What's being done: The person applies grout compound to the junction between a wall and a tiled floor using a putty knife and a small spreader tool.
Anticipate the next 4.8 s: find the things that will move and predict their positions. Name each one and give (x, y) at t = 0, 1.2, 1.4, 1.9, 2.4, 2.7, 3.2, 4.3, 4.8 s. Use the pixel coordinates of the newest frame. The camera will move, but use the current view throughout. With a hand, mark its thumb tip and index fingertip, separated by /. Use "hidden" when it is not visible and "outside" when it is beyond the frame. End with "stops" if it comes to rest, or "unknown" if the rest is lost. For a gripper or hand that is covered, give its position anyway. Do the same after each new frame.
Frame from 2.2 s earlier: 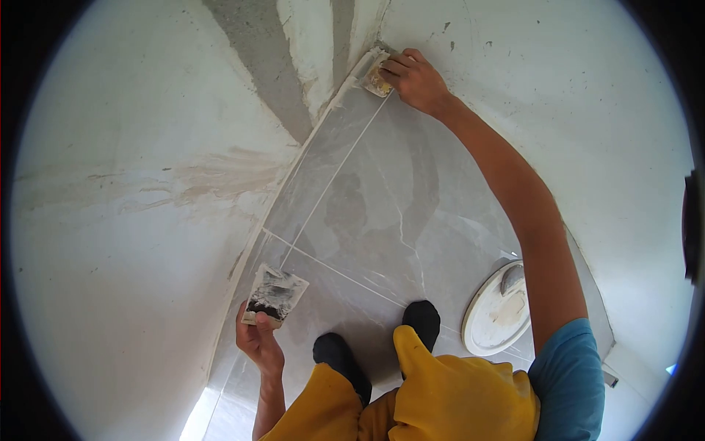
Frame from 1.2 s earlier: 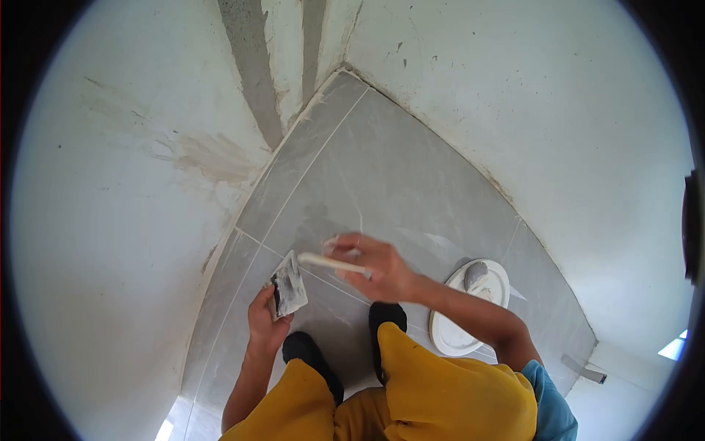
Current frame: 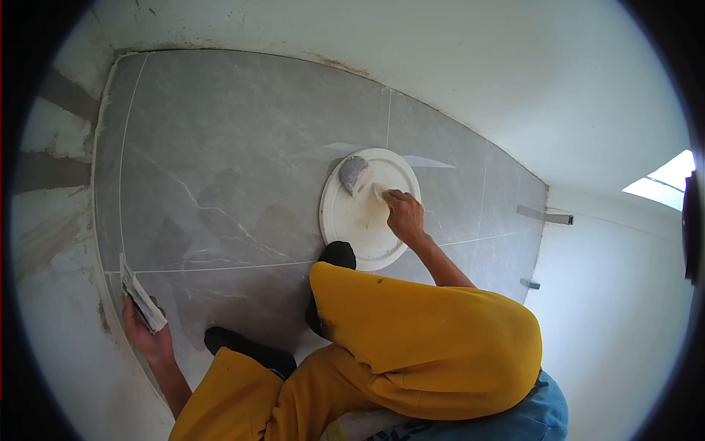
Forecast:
wide metal putty knife: (141, 297) (205, 282) (194, 300) (177, 321) (137, 340) (136, 335) (135, 331) (143, 318) (134, 298)
small yellow notched spreader: (382, 195) (244, 289) (210, 298) (185, 305) (159, 65) (136, 40) (127, 44) (133, 169) (158, 281)
left hand: (125, 302)/(132, 289) (183, 290)/(188, 274) (174, 304)/(178, 288) (148, 327)/(151, 318) (121, 355)/(113, 330) (120, 347)/(115, 322) (117, 342)/(113, 317) (124, 326)/(123, 308) (121, 313)/(118, 298)
right hand: (393, 205)/(384, 195) (256, 293)/(224, 286) (247, 295)/(202, 314) (215, 292)/(183, 320) (180, 61)/(166, 60) (150, 47)/(150, 43) (136, 56)/(138, 53) (155, 152)/(142, 159) (166, 241)/(148, 263)

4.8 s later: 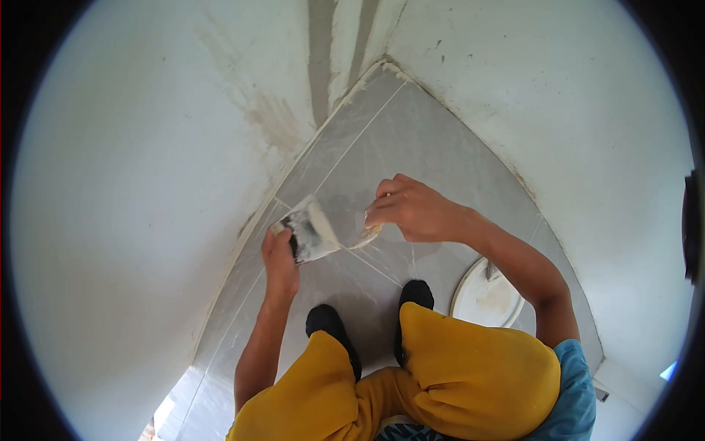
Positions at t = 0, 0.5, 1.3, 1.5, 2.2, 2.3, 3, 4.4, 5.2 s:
wide metal putty knife: (308, 230) (275, 244) (286, 250) (294, 250) (321, 250) (321, 248) (281, 244) (299, 241) (332, 235)
small yellow notched spreader: (369, 232) (392, 70) (415, 90) (414, 89) (359, 238) (372, 229) (388, 217) (426, 92) (363, 234)
left hand: (288, 230)/(292, 220) (258, 240)/(261, 226) (268, 245)/(276, 233) (277, 244)/(286, 232) (305, 245)/(315, 238) (300, 242)/(309, 235) (264, 238)/(269, 224) (283, 234)/(291, 225) (316, 233)/(329, 227)
right hand: (395, 215)/(375, 217) (400, 89)/(400, 84) (411, 107)/(411, 101) (407, 106)/(407, 100) (383, 250)/(357, 243) (399, 236)/(375, 232) (404, 218)/(389, 216) (426, 114)/(425, 108) (386, 248)/(358, 238)

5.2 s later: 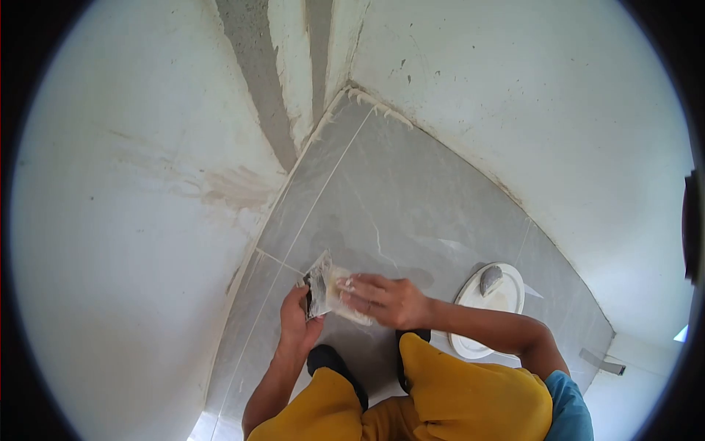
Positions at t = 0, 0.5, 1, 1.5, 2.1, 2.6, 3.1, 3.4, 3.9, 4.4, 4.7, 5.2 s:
wide metal putty knife: (319, 286) (316, 284) (280, 300) (284, 301) (279, 307) (291, 310) (346, 296) (325, 303) (335, 322) (341, 330) (307, 318) (294, 320)
small yellow notched spreader: (349, 295) (355, 294) (409, 129) (386, 129) (352, 105) (423, 148) (384, 313) (407, 288) (475, 303) stops
left hand: (303, 287)/(315, 278) (296, 279)/(300, 271) (262, 298)/(265, 282) (265, 300)/(269, 285) (262, 307)/(265, 293) (272, 307)/(276, 291) (325, 299)/(336, 291) (297, 301)/(302, 285) (312, 315)/(320, 304) (322, 323)/(331, 312) (289, 310)/(299, 294) (277, 306)/(287, 297)
right hand: (374, 299)/(344, 297) (377, 293)/(358, 297) (417, 142)/(415, 136) (403, 132)/(392, 127) (366, 112)/(365, 109) (434, 152)/(433, 151) (398, 313)/(381, 305) (429, 286)/(412, 282) (459, 296)/(443, 286) (390, 331)/(362, 323) (400, 223)/(385, 205) (406, 132)/(388, 108)

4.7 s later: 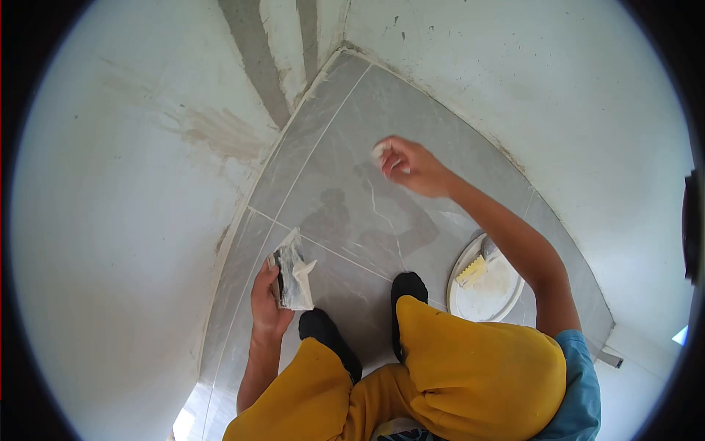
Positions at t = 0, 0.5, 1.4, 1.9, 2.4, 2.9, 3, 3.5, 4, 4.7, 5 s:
wide metal putty knife: (292, 272) (279, 275) (286, 278) (306, 275) (327, 279) (322, 285) (314, 284) (314, 271) (295, 294) (308, 285) (307, 286)
left hand: (272, 262)/(284, 247) (263, 260)/(273, 251) (268, 262)/(278, 257) (286, 262)/(302, 250) (307, 270)/(324, 255) (297, 273)/(313, 256) (289, 274)/(306, 258) (288, 267)/(300, 247) (277, 286)/(287, 264) (291, 275)/(302, 258) (288, 275)/(298, 258)
right hand: (391, 175)/(376, 155) (402, 91)/(384, 67) (424, 98)/(407, 74) (419, 203)/(395, 171) (380, 296)/(337, 289) (389, 287)/(336, 275) (399, 280)/(348, 273) (392, 252)/(365, 247) (420, 100)/(404, 76) (439, 114)/(421, 89) (416, 102)/(398, 73)

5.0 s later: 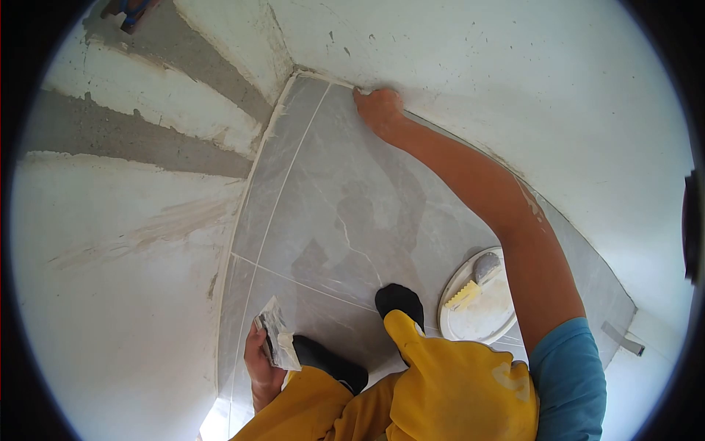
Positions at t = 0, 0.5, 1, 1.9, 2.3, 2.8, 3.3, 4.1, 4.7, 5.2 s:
wide metal putty knife: (278, 335) (289, 329) (289, 322) (290, 318) (287, 323) (292, 327) (274, 332) (271, 341) stops
left hand: (259, 328)/(268, 310) (270, 324)/(283, 301) (270, 323)/(285, 309) (273, 317)/(285, 302) (268, 321)/(278, 304) (269, 324)/(280, 309) (258, 332)/(265, 315) (252, 340)/(260, 324) (255, 340)/(263, 322) (260, 339)/(268, 320)
right hand: (383, 117)/(358, 88) (436, 172)/(414, 139) (352, 335)/(309, 322) (339, 324)/(307, 319) (336, 313)/(290, 312) (334, 306)/(299, 314) (342, 121)/(312, 91) (344, 104)/(310, 73) (349, 105)/(317, 73) (337, 201)/(301, 170)

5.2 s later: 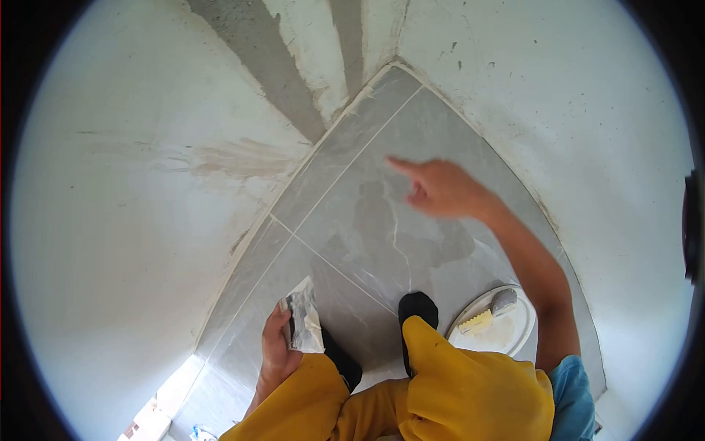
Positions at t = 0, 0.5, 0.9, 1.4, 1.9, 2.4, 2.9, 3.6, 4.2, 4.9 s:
wide metal putty knife: (303, 318) (283, 311) (279, 321) (278, 324) (283, 320) (263, 323) (273, 330) (290, 320) (282, 324) (277, 327)
left hand: (286, 311)/(300, 294) (270, 304)/(280, 299) (264, 314)/(276, 305) (265, 314)/(275, 307) (270, 313)/(278, 311) (255, 314)/(265, 297) (260, 322)/(269, 305) (275, 314)/(285, 306) (268, 318)/(277, 315) (262, 319)/(271, 313)
right hand: (414, 198)/(389, 156) (387, 187)/(374, 152) (385, 92)/(393, 68) (368, 107)/(374, 83) (323, 201)/(311, 173) (348, 261)/(312, 245) (380, 106)/(379, 83) (330, 287)/(290, 256) (386, 136)/(382, 111) (362, 112)/(368, 90)

